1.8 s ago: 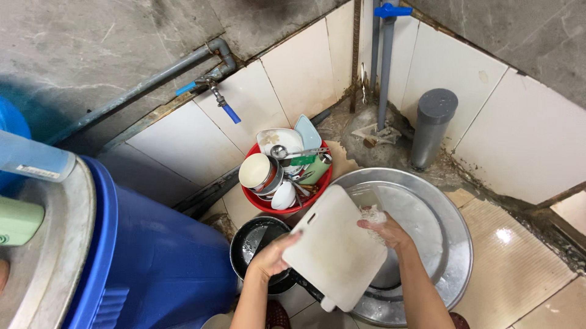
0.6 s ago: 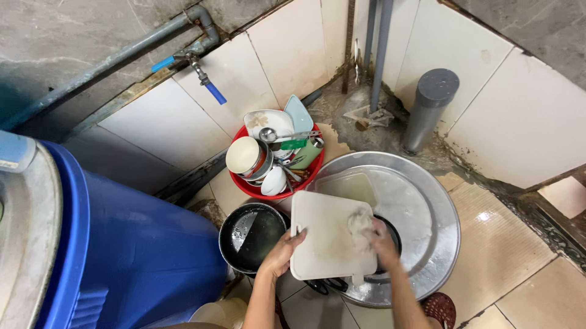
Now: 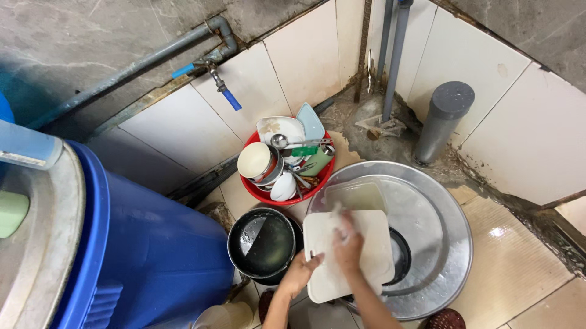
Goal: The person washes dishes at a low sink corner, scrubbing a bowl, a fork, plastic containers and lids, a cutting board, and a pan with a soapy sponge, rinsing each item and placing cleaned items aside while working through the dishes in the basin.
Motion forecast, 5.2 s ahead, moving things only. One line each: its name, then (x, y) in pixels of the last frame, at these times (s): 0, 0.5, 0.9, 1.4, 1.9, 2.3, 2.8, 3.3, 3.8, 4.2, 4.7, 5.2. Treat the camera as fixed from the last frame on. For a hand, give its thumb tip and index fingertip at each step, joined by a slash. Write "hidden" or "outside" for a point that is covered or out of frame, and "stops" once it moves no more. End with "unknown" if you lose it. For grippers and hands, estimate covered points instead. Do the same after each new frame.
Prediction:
white plastic cutting board: (348, 254) (346, 255) (338, 257) (340, 249) (341, 255) (341, 257) (345, 256) (341, 260) (342, 260) (341, 260) (342, 246) (365, 249)
soapy mesh scrubber: (342, 222) (344, 216) (370, 219) (328, 231) (337, 236) (373, 234) (328, 244) (378, 250) (378, 247) (363, 258) (373, 249) hidden
left hand: (319, 256)/(321, 247) (325, 259)/(324, 237) (318, 261)/(317, 240) (313, 240)/(316, 233) (306, 242)/(312, 243) (310, 242)/(315, 240) (305, 243)/(316, 243) (314, 243)/(319, 245) (314, 244)/(317, 249) (317, 241)/(316, 252) (308, 236)/(316, 239) (321, 247)/(322, 247)
right hand: (334, 228)/(339, 212) (336, 219)/(340, 210) (363, 214)/(367, 206) (320, 237)/(323, 219) (328, 235)/(335, 224) (368, 231)/(371, 223) (323, 247)/(323, 237) (371, 243)/(373, 237) (372, 247)/(373, 238) (357, 251)/(361, 244) (365, 245)/(371, 239) (391, 213)/(381, 209)

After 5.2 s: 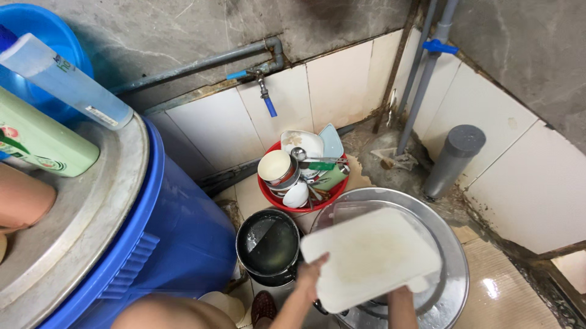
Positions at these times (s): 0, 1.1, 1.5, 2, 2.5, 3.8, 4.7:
white plastic cutting board: (370, 259) (271, 154) (253, 156) (231, 169) (229, 164) (231, 150) (231, 150)
soapy mesh scrubber: hidden (348, 226) (348, 221) (329, 223) (327, 228) (309, 201) (368, 269)
left hand: (329, 251)/(327, 253) (258, 155)/(259, 155) (240, 162)/(241, 160) (222, 165)/(224, 170) (222, 157)/(223, 161) (252, 173)/(253, 169) (299, 259)/(293, 262)
right hand: (396, 233)/(388, 229) (357, 219)/(345, 216) (356, 215)/(344, 215) (337, 217)/(327, 218) (334, 221)/(323, 222) (318, 194)/(306, 196) (373, 250)/(375, 253)

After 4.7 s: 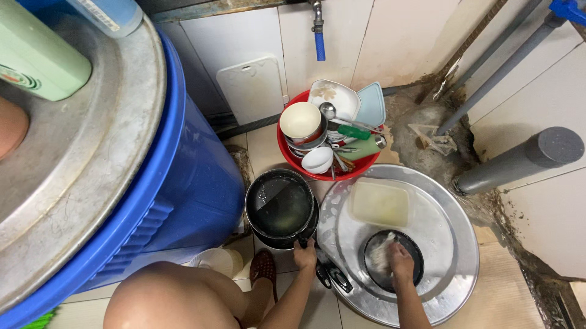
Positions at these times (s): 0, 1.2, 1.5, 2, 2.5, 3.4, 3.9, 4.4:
black frying pan: (280, 205) (290, 210) (297, 215) (321, 210) (354, 192) (365, 210) (364, 218) (377, 226)
left hand: (313, 231)/(305, 233) (317, 232)/(309, 241) (334, 219)/(329, 211) (324, 223)/(306, 208) (343, 212)/(319, 207) (349, 235)/(355, 236) (348, 242)/(353, 244) (351, 248)/(359, 255)
right hand: (393, 237)/(392, 239) (333, 268)/(328, 258) (346, 277)/(346, 257) (365, 284)/(369, 262) (358, 268)/(365, 256) (398, 259)/(390, 237) (409, 240)/(405, 232) (351, 251)/(343, 235)

